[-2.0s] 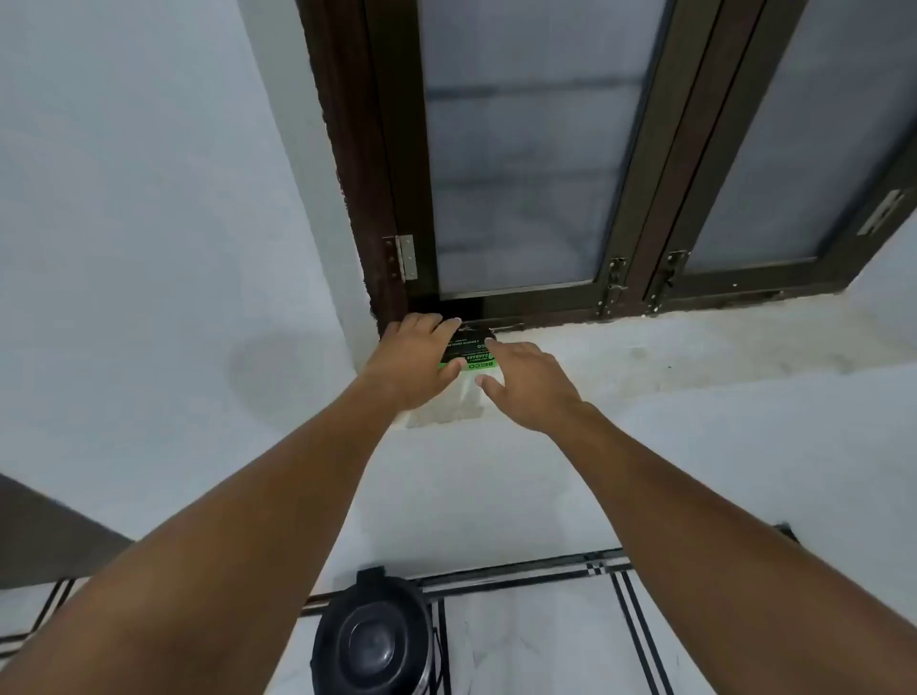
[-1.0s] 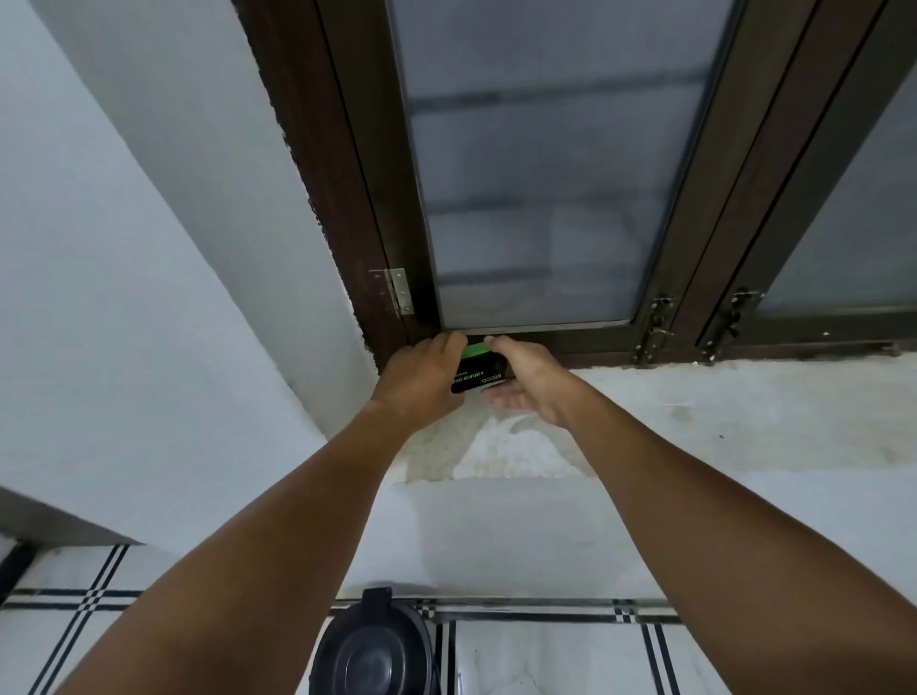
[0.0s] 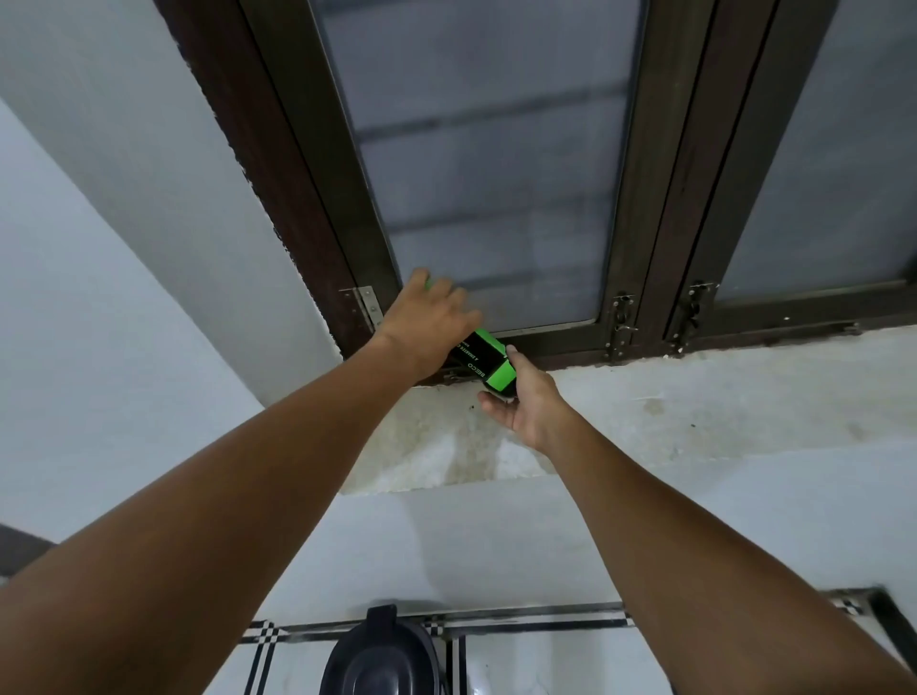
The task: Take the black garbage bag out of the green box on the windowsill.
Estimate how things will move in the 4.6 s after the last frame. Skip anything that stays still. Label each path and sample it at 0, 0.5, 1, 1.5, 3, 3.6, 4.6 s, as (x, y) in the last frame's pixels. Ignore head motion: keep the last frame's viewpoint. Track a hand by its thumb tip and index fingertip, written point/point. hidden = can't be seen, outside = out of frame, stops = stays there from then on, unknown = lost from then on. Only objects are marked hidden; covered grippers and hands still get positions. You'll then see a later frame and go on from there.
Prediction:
green and black box: (479, 353) (460, 360) (429, 391) (383, 424) stops
roll of black garbage bags: hidden (523, 377) (521, 361) (439, 346) (404, 404) (395, 388) (416, 368)
black garbage bag: hidden hidden hidden hidden (456, 392) (460, 385) (470, 374)
left hand: (443, 345)/(469, 315) (443, 376)/(453, 340) (457, 411)/(449, 358) (434, 332)/(437, 336) (427, 372)/(420, 338) (424, 370)/(412, 346) (432, 353)/(434, 355)
right hand: (507, 348)/(490, 369) (538, 342)/(531, 374) (566, 333)/(562, 372) (453, 341)/(461, 351) (454, 349)/(442, 354) (490, 360)/(495, 351) (491, 358)/(484, 341)

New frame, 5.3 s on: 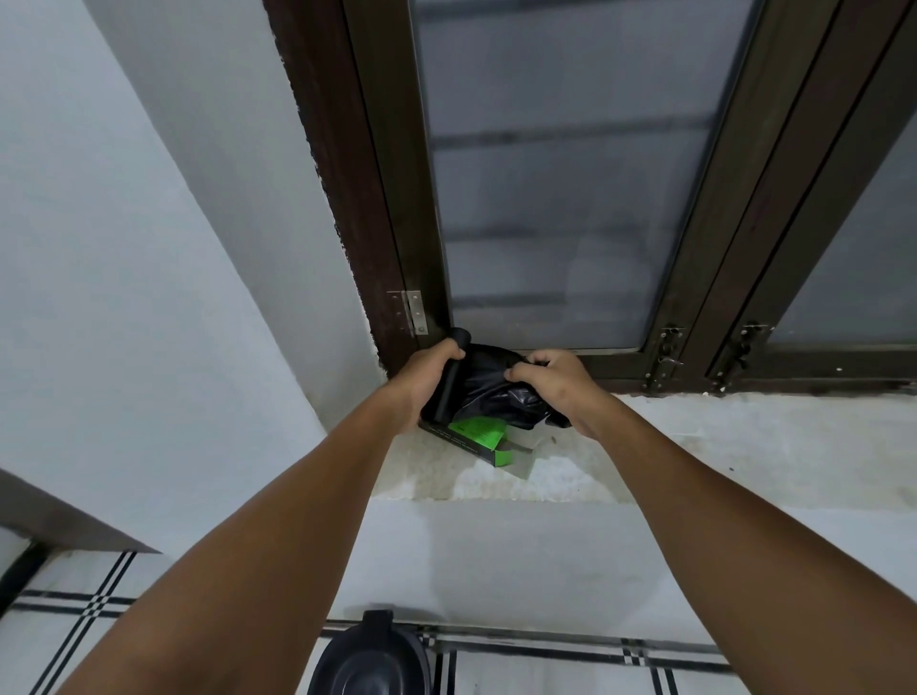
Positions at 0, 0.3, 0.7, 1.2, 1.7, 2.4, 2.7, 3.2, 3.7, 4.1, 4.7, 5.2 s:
roll of black garbage bags: (450, 377) (442, 377) (439, 381) (446, 383) (456, 388) (451, 383) (455, 390) (467, 385) (480, 383) (451, 367) (475, 376) (478, 380)
black garbage bag: (504, 390) (505, 389) (502, 387) (503, 394) (512, 391) (507, 408) (507, 393) (499, 390) (508, 387) (524, 405) (520, 403) (527, 389)
left hand: (465, 351)/(470, 365) (476, 365)/(467, 365) (454, 354)/(458, 364) (472, 356)/(472, 365) (476, 355)/(485, 375) (489, 354)/(485, 370) (490, 355)/(487, 371) (494, 353)/(496, 365) (482, 348)/(484, 358) (468, 334)/(466, 348) (482, 325)/(501, 344) (483, 337)/(508, 353)
right hand: (504, 376)/(515, 380) (524, 370)/(535, 371) (537, 367)/(529, 345) (492, 366)/(507, 382) (521, 368)/(507, 359) (496, 366)/(495, 388) (504, 353)/(491, 365) (513, 355)/(496, 360) (535, 351)/(516, 353) (496, 372)/(498, 378) (511, 358)/(500, 366) (530, 350)/(507, 355)

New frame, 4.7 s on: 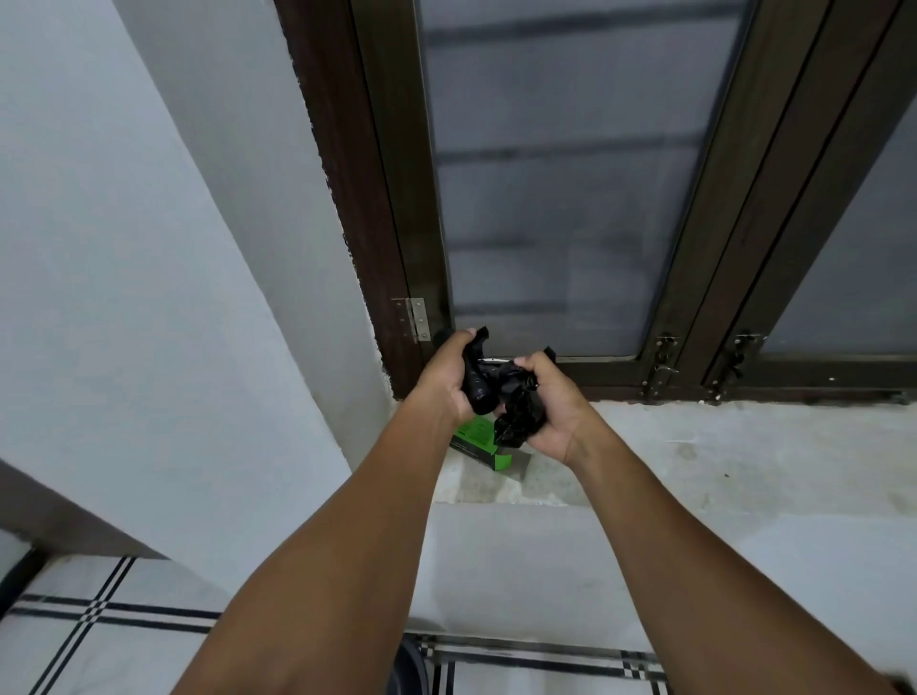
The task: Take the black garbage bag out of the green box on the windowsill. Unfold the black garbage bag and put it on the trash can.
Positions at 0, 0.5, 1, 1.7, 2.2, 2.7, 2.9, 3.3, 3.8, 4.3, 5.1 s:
green and black box: (477, 441) (477, 441) (477, 441) (477, 441) (477, 441) (477, 441) (477, 441) (483, 434) (471, 404) (484, 396) (485, 391)
roll of black garbage bags: (476, 381) (479, 385) (490, 363) (478, 393) (499, 387) (498, 377) (504, 385) (525, 405) (534, 399) (530, 380) hidden
black garbage bag: (519, 406) (526, 392) (540, 410) (583, 423) (660, 424) stops
left hand: (483, 332)/(501, 350) (484, 343)/(507, 359) (503, 370)/(487, 384) (490, 359)/(483, 371) (510, 356)/(496, 354) (491, 358)/(477, 359) (493, 366)/(479, 369) (479, 446)/(484, 393) (475, 427)/(465, 389) (472, 424)/(472, 386) (483, 421)/(470, 382)
right hand: (510, 363)/(500, 371) (529, 356)/(507, 361) (515, 364)/(518, 388) (575, 417)/(574, 397) (551, 362)/(547, 357) (509, 365)/(503, 372) (513, 379)/(519, 374) (533, 399)/(543, 389) (554, 385)/(564, 385) (527, 382)/(545, 371) (531, 383)/(565, 338)

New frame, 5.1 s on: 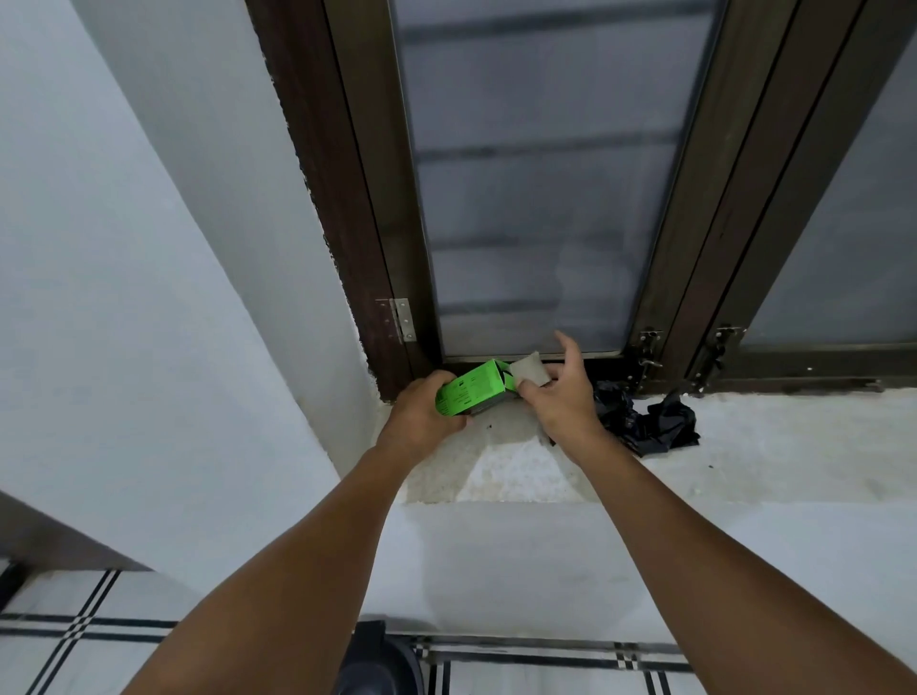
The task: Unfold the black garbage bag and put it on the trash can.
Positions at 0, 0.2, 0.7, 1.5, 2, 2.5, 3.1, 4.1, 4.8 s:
green and black box: (471, 390) (471, 389) (467, 387) (464, 415) (444, 433) stops
black garbage bag: (645, 423) (645, 423) (645, 423) (645, 423) (649, 421) (638, 414) (541, 509) hidden outside
left hand: (471, 420)/(457, 381) (468, 417)/(456, 376) (464, 415)/(455, 379) (454, 428)/(442, 400) (526, 391)/(514, 382) (593, 420)/(588, 412) (474, 409)/(473, 428) outside outside
right hand: (517, 380)/(550, 335) (509, 381)/(507, 365) (501, 371)/(512, 371) (510, 421)/(513, 436) (572, 387)/(563, 385) (653, 448)/(653, 427) (597, 468)/(612, 522) outside outside

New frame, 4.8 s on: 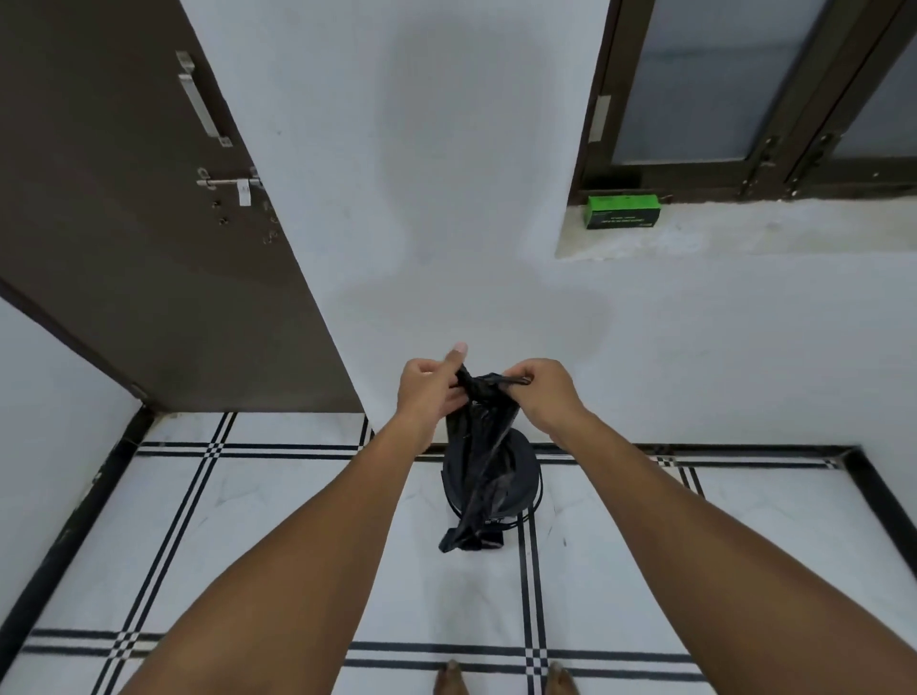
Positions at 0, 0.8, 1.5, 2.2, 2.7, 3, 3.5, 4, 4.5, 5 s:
black garbage bag: (483, 437) (512, 382) (503, 392) (506, 419) (509, 401) (506, 406) (465, 396) (481, 420) (489, 439) (479, 483)
left hand: (462, 342)/(451, 374) (474, 373)/(465, 365) (442, 359)/(446, 370) (471, 366)/(461, 381) (454, 393)/(447, 378) (413, 397)/(428, 398) (419, 407)/(405, 393) (447, 428)/(442, 421) (449, 433)/(450, 424) (454, 483)/(445, 467)
right hand: (500, 383)/(499, 384) (558, 361)/(558, 353) (582, 383)/(576, 377) (499, 397)/(543, 406) (587, 366)/(588, 373) (609, 393)/(611, 369) (559, 408)/(531, 411) (512, 423)/(528, 404) (517, 450)/(525, 429) (512, 480)/(518, 457)

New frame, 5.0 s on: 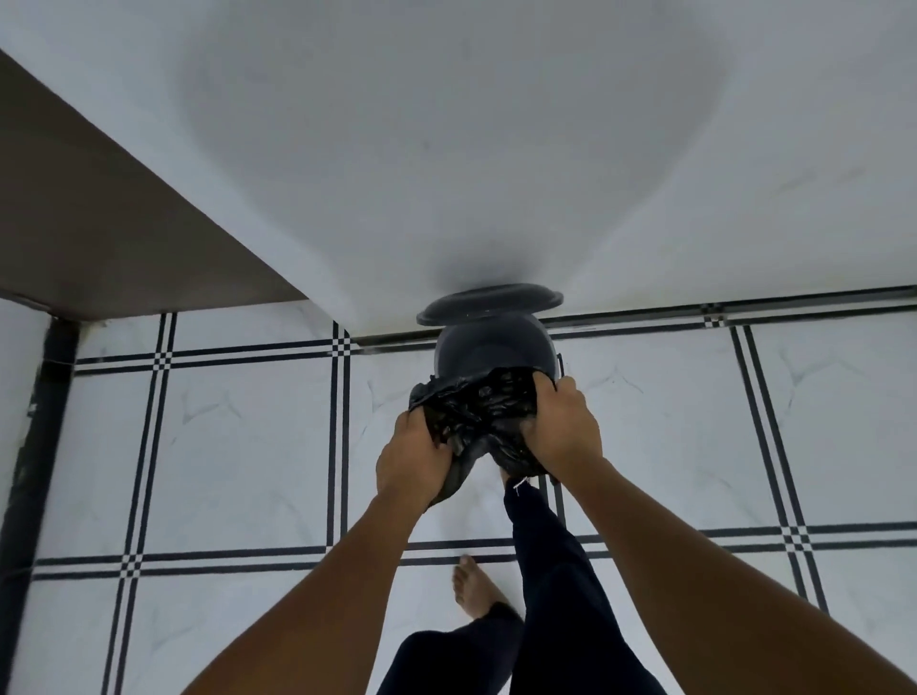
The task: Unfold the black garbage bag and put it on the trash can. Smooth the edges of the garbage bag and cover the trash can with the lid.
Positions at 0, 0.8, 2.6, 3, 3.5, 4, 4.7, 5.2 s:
black garbage bag: (480, 418) (492, 400) (487, 368) (493, 368) (490, 376) (486, 372) (493, 369) (494, 367)
left hand: (442, 434)/(427, 406) (438, 426)/(429, 398) (437, 323)/(430, 328) (454, 339)/(449, 320) (449, 332)/(448, 337) (442, 329)/(443, 340) (500, 419)/(473, 377) (478, 390)/(479, 386)
right hand: (530, 419)/(537, 381) (565, 403)/(557, 356) (515, 328)/(529, 316) (517, 327)/(531, 312) (515, 331)/(541, 316) (505, 338)/(519, 311) (511, 393)/(514, 341) (505, 389)/(496, 378)

